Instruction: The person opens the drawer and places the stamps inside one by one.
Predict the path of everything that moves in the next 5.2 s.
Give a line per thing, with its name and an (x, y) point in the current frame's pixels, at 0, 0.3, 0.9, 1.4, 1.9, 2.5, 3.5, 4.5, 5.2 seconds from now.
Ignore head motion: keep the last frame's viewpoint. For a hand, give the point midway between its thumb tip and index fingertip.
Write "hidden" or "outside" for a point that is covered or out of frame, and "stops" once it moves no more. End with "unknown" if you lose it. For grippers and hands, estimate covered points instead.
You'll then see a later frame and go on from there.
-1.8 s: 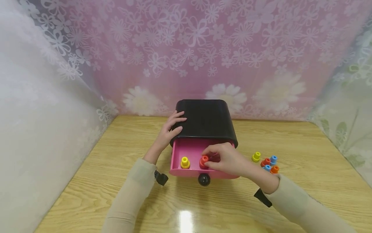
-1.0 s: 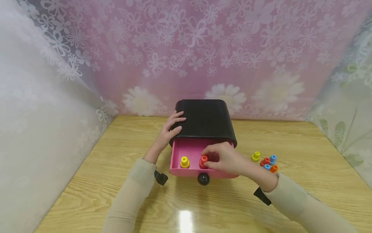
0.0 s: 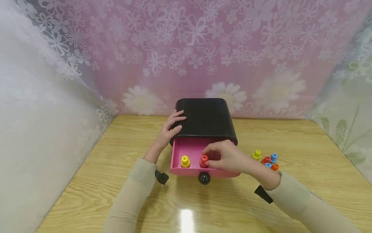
pink drawer with black knob: (204, 171) (204, 171) (204, 171) (204, 171) (204, 171) (204, 171) (204, 171) (204, 167) (204, 161)
right hand: (208, 160) (212, 158) (223, 162) (224, 179) (220, 194) (213, 188) (209, 180) (206, 174) (206, 168)

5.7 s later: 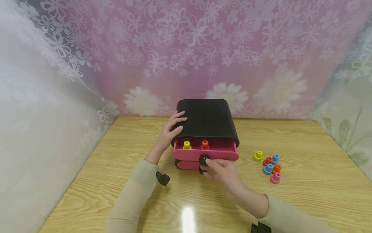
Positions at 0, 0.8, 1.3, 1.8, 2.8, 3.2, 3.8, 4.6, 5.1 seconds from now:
pink drawer with black knob: (205, 154) (205, 148) stops
pink drawer with black knob: (196, 161) (196, 161) (196, 161) (196, 161) (196, 161) (196, 161) (203, 156) stops
right hand: (207, 162) (208, 155) (208, 151) (208, 151) (211, 160) (209, 165) (207, 162) stops

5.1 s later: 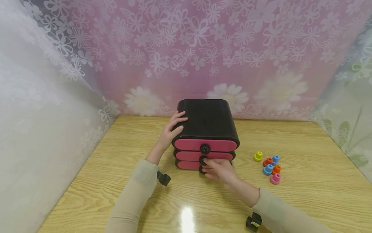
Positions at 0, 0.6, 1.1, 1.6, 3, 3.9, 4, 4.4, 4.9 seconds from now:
pink drawer with black knob: (204, 156) (203, 159) (204, 163) (205, 169) (205, 172) stops
right hand: (207, 161) (207, 165) (207, 172) (208, 180) (208, 190) (212, 197) (213, 199) (218, 193) (232, 171)

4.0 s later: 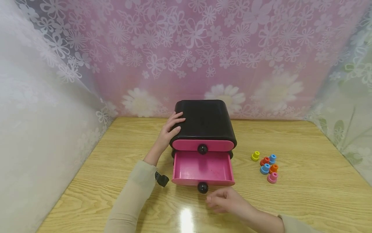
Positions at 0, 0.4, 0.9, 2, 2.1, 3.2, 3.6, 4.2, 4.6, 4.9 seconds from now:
right hand: (211, 198) (216, 192) (229, 171) (258, 150) (259, 150) (275, 148) (274, 152) (274, 158) (275, 159) (277, 153)

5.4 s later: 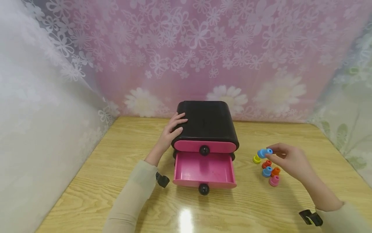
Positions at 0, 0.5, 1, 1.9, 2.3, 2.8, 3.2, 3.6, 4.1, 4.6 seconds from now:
blue stamp: (264, 153) (238, 163) (213, 163) (196, 166) (189, 169) stops
right hand: (269, 153) (243, 163) (217, 163) (199, 166) (192, 168) (190, 169) (189, 170) (189, 170) (195, 171) (219, 166)

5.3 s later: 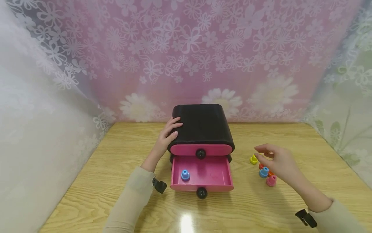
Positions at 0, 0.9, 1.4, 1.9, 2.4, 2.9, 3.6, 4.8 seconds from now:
orange stamp: (271, 173) (271, 173) (272, 172) (272, 171) (273, 170) (273, 164) (263, 154) (218, 166)
right hand: (258, 153) (273, 164) (272, 170) (274, 171) (277, 169) (277, 163) (269, 153) (223, 167)

